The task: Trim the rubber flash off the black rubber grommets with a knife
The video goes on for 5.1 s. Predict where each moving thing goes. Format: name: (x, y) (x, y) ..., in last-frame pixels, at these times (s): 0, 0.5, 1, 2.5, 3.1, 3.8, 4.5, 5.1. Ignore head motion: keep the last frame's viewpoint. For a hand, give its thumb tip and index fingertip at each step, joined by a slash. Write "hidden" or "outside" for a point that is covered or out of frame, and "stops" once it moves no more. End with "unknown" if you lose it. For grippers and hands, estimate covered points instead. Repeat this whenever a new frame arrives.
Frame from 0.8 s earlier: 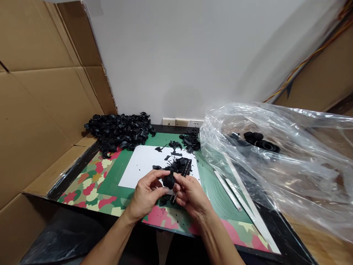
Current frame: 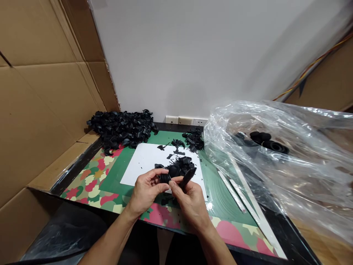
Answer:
black-handled trimming knife: (185, 180) (188, 181) (188, 176) (204, 188) (228, 183) (207, 185) (199, 198) (206, 189)
black ribbed rubber grommet: (164, 179) (165, 176) (166, 179) (164, 184) (164, 185) stops
left hand: (170, 186)/(169, 172) (169, 179)/(166, 171) (170, 181)/(170, 174) (168, 183)/(172, 181) stops
right hand: (170, 180)/(168, 186) (172, 178)/(173, 187) (174, 173)/(174, 185) (183, 184)/(181, 184) (205, 171)/(201, 173) (191, 182)/(185, 183) (179, 190)/(175, 191) (191, 186)/(185, 186)

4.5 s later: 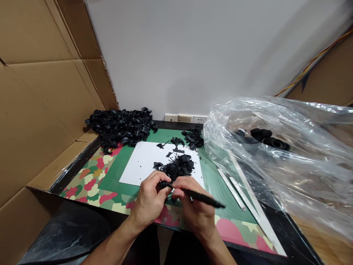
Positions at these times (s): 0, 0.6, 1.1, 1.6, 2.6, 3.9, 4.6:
black-handled trimming knife: (197, 197) (205, 188) (203, 189) (209, 182) (187, 178) (200, 217) (210, 193)
right hand: (177, 189)/(172, 190) (189, 184)/(183, 184) (185, 185)/(180, 185) (197, 181)/(190, 182) (172, 181)/(172, 189) (179, 203)/(172, 203) (191, 189)/(186, 187)

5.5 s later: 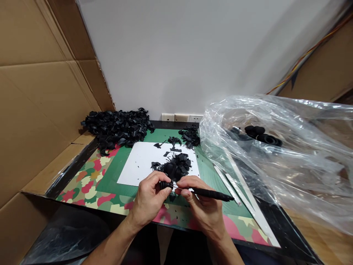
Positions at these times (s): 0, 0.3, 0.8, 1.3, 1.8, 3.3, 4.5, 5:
black-handled trimming knife: (204, 192) (202, 189) (203, 180) (201, 185) (218, 194) (185, 179) (200, 190) (199, 187)
right hand: (183, 189)/(179, 188) (182, 185)/(178, 186) (189, 180)/(184, 183) (183, 183)/(179, 184) (194, 179)/(190, 179) (170, 182)/(170, 188) (180, 186)/(177, 184) (181, 185)/(178, 183)

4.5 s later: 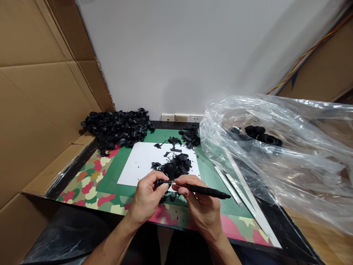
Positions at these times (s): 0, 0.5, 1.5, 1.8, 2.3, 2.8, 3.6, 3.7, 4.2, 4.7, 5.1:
black-handled trimming knife: (200, 190) (199, 187) (200, 181) (196, 191) (216, 182) (202, 185) (211, 193) (218, 184) (207, 184) (201, 186) (197, 184)
right hand: (180, 186)/(177, 184) (181, 186)/(178, 184) (183, 180)/(179, 181) (179, 186)/(173, 186) (195, 175)/(191, 174) (185, 182)/(180, 181) (191, 181)/(187, 178) (195, 176)/(191, 174) (189, 181)/(185, 181) (183, 185)/(179, 183) (181, 183)/(177, 183)

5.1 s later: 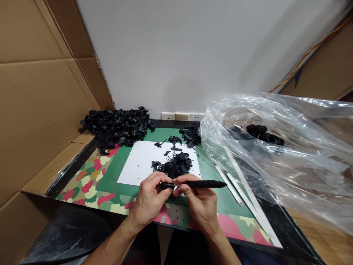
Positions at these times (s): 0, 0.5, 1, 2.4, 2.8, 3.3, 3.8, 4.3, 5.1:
black-handled trimming knife: (198, 184) (191, 186) (202, 185) (216, 191) (204, 194) (199, 213) (208, 193) (202, 193) (186, 177)
right hand: (181, 183)/(177, 183) (185, 184)/(179, 190) (185, 183)/(180, 183) (195, 186)/(190, 183) (185, 192)/(180, 188) (184, 191)/(178, 192) (188, 190)/(183, 187) (183, 191)/(178, 188) (180, 181)/(177, 181)

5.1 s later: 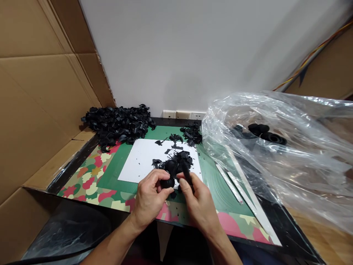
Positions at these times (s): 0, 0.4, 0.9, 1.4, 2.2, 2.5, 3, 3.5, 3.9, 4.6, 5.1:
black-handled trimming knife: (186, 175) (186, 176) (185, 176) (185, 176) (182, 176) (206, 179) (208, 188) (206, 188) (205, 187) (225, 187) (207, 190)
right hand: (181, 178)/(178, 179) (176, 178)/(176, 184) (176, 177)/(176, 182) (177, 178)/(178, 185) (173, 177)/(171, 182) (193, 179)/(185, 176) (191, 184)/(189, 182) (185, 184)/(185, 182) (185, 183)/(185, 182) (198, 175)/(197, 176) (186, 185)/(185, 186)

